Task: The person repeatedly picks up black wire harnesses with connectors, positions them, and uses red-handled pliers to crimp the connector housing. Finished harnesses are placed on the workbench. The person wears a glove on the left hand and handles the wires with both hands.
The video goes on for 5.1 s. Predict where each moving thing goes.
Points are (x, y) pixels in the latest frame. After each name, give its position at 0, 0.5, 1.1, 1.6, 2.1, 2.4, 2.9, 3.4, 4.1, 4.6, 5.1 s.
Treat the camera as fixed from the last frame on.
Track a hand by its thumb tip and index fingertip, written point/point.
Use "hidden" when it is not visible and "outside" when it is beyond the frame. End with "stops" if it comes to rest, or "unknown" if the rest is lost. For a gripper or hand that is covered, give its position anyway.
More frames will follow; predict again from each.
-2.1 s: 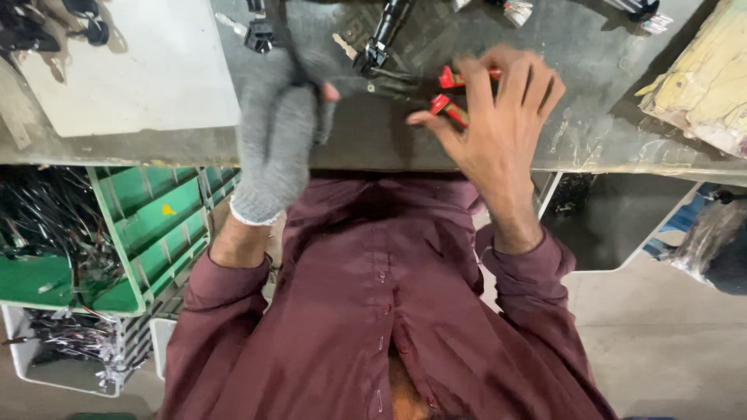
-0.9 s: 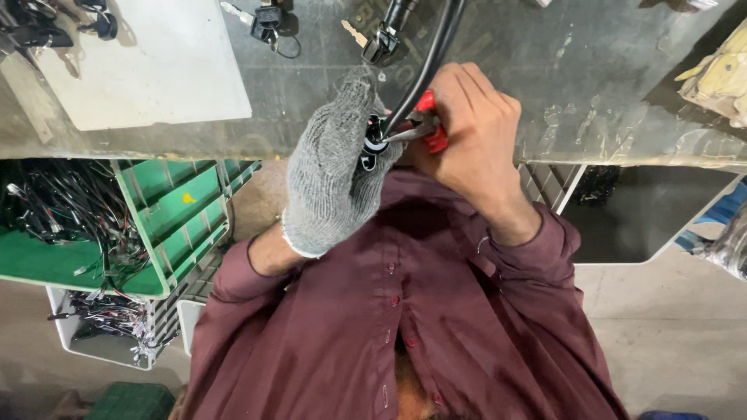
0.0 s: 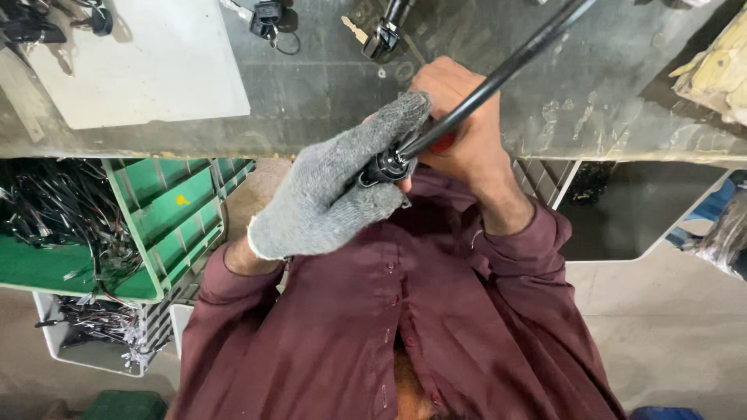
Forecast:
red-handled pliers: (441, 141) (454, 60) (466, 47) stops
black wire harness: hidden hidden (420, 81) (360, 167) (362, 120) (466, 183) (461, 84) (314, 124) (399, 56) (303, 121) (377, 63)
left hand: (395, 196)/(403, 113) (75, 59)/(70, 33) (337, 165)/(342, 128) (387, 130)/(382, 89) (368, 147)/(398, 114) (480, 249)/(491, 222) (395, 152)/(420, 138) (379, 132)/(361, 98) (416, 132)/(414, 75) (408, 188)/(423, 156) (397, 137)/(395, 86)
right hand: (402, 137)/(420, 112) (402, 102)/(463, 20) (458, 58)/(440, 39) (303, 233)/(306, 214) (384, 157)/(391, 121) (592, 265)/(511, 218) (661, 33)/outside (413, 137)/(416, 91) (427, 119)/(423, 105) (407, 171)/(400, 152) (410, 127)/(406, 97)

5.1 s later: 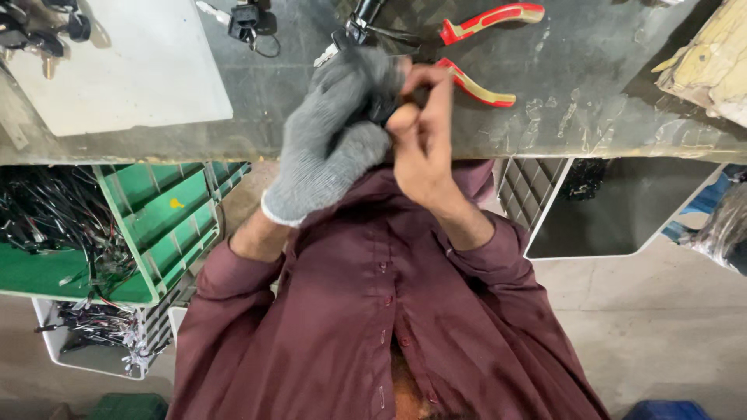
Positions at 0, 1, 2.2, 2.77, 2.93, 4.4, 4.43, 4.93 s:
red-handled pliers: (452, 49) (417, 126) (414, 140) (412, 162) (405, 162) (433, 61) stops
black wire harness: (356, 64) (448, 118) (436, 91) (447, 135) (436, 126) hidden hidden hidden
left hand: (377, 138)/(374, 87) (376, 177)/(377, 108) (349, 159)/(355, 113) (376, 213)/(392, 132) (371, 194)/(367, 127) (366, 1)/outside (374, 9)/outside (398, 129)/(409, 87)
right hand: (392, 127)/(389, 97) (381, 125)/(417, 108) (402, 138)/(415, 118) (365, 147)/(395, 130) (376, 150)/(396, 128) unknown

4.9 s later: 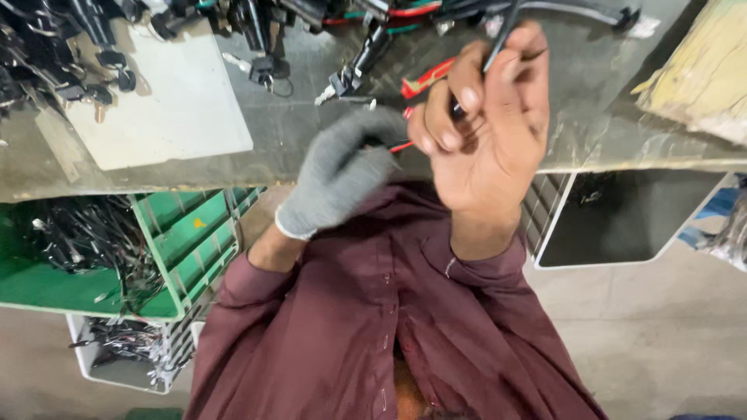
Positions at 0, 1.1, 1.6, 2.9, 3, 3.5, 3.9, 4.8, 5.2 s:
red-handled pliers: (414, 96) (414, 96) (414, 96) (414, 96) (414, 96) (414, 96) (409, 101) (426, 127) (421, 137)
black wire harness: (461, 103) (496, 217) (365, 62) (335, 95) (323, 99) (340, 97) (322, 62) (442, 108) (414, 91)
left hand: (392, 156)/(401, 118) (465, 234)/(475, 218) (377, 126)/(383, 85) (401, 159)/(411, 105) (399, 147)/(408, 92) (388, 162)/(393, 147) (330, 106)/(343, 83) (393, 160)/(402, 102) (393, 161)/(369, 101)
right hand: (509, 80)/(487, 60) (614, 259)/(555, 204) (461, 116)/(478, 45) (408, 148)/(397, 121) (400, 144)/(396, 124) (394, 169)/(396, 124) (392, 143)/(423, 73) (386, 124)/(426, 106) (407, 138)/(427, 124)

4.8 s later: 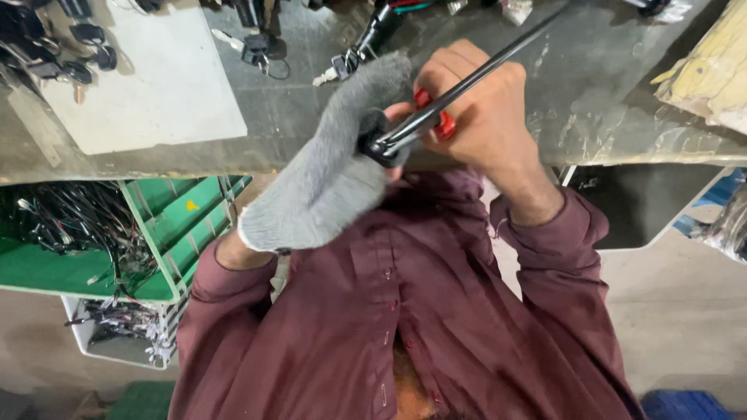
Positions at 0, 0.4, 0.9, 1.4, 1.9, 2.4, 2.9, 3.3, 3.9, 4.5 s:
red-handled pliers: (432, 117) (424, 127) (445, 147) (432, 133) (431, 139) (429, 89) (450, 77) stops
black wire harness: (449, 96) (419, 75) (473, 126) (441, 83) (448, 129) (244, 111) hidden hidden hidden hidden
black wire harness: hidden hidden hidden hidden hidden hidden hidden (444, 86) (322, 164) (497, 267)
left hand: (395, 151)/(406, 87) (394, 150)/(370, 86) (411, 195)/(407, 120) (400, 156)/(390, 94) (403, 194)/(414, 114) (282, 126)/(221, 51) (306, 80)/(263, 13) (404, 154)/(418, 132) (312, 129)/(305, 92) (475, 266)/(484, 251)
right hand: (388, 110)/(431, 92) (409, 124)/(431, 110) (378, 123)/(420, 104) (418, 136)/(431, 110) (384, 120)/(424, 111) (404, 108)/(444, 66) outside (493, 75)/(446, 50) (375, 177)/(376, 166) outside/(637, 304)

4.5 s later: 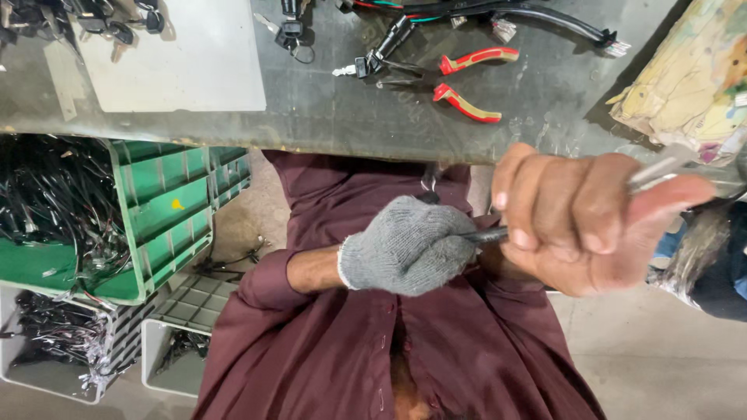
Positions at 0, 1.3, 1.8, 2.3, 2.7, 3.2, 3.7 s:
red-handled pliers: (448, 79) (448, 79) (448, 79) (448, 79) (448, 79) (496, 90) (430, 123)
black wire harness: (484, 234) (340, 110) (361, 89) (287, 159) (393, 69) (430, 79) (443, 96)
left hand: (463, 246)/(471, 232) (414, 136)/(393, 75) (415, 160)/(412, 111) (395, 195)/(404, 178) (395, 111)/(394, 68) (394, 136)/(407, 105) (384, 138)/(401, 119)
right hand: (726, 182)/(600, 246) (423, 147)/(418, 106) (417, 143)/(402, 138) (409, 202)/(378, 168) (408, 136)/(425, 90) (520, 99)/(491, 67) (395, 120)/(427, 108)

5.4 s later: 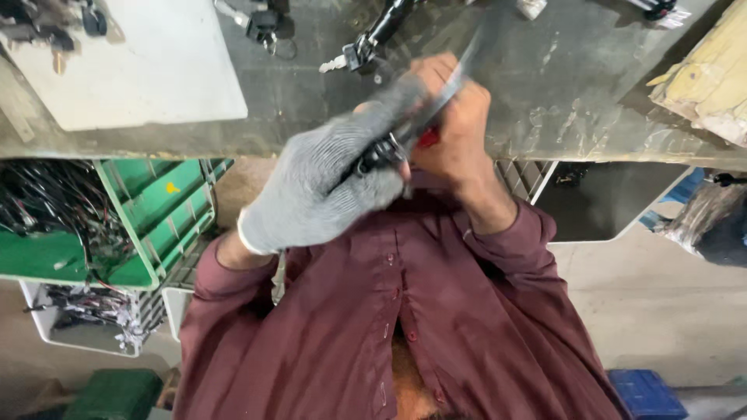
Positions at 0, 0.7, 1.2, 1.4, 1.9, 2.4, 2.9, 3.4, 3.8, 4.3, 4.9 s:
red-handled pliers: (427, 134) (427, 61) (443, 43) stops
black wire harness: (441, 99) (29, 47) hidden hidden hidden hidden hidden hidden hidden hidden hidden
black wire harness: hidden hidden hidden outside (428, 96) outside (601, 143) outside outside outside outside
left hand: (391, 174)/(393, 93) (138, 37)/(110, 21) outside (338, 71)/(332, 11) (396, 81)/(410, 61) (405, 23)/outside (560, 208)/(566, 134) (458, 53)/(491, 31) outside (442, 3)/outside (436, 49)/outside
right hand: (380, 116)/(409, 92) (386, 76)/(435, 16) unknown

